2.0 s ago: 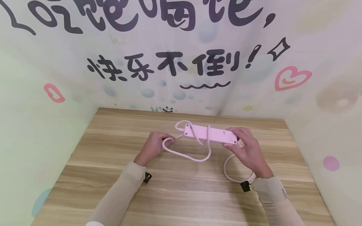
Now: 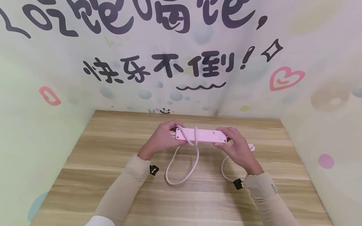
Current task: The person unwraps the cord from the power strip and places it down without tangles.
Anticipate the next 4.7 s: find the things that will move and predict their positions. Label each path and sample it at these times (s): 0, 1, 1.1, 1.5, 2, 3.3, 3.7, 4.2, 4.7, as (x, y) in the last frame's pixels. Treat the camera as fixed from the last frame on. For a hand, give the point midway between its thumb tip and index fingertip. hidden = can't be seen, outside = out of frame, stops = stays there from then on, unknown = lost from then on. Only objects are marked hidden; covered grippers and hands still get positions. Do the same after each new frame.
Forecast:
pink power strip with cord: (201, 136) (200, 131) (200, 131) (200, 132) (198, 131) (191, 131) stops
left hand: (185, 136) (185, 134) (184, 134) (185, 134) (183, 133) (178, 133) stops
right hand: (215, 137) (196, 143) (195, 143) (194, 145) (198, 144) (211, 130) (216, 124) (221, 123) (218, 131)

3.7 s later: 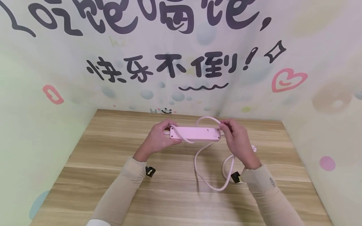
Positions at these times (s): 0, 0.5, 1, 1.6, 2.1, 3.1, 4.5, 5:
left hand: (179, 135) (179, 135) (179, 134) (176, 132) (176, 132) (178, 135) (180, 130) (176, 127)
right hand: (219, 125) (223, 124) (220, 131) (215, 145) (213, 152) (224, 122) (227, 129) (224, 137)

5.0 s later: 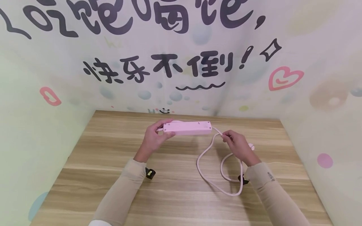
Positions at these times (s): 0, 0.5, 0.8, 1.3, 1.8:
pink power strip with cord: (188, 127) (184, 129) (181, 133) (178, 136) (178, 142)
left hand: (173, 127) (172, 130) (171, 133) (168, 138) (167, 143)
right hand: (222, 136) (217, 145) (215, 147) (211, 149) (210, 151)

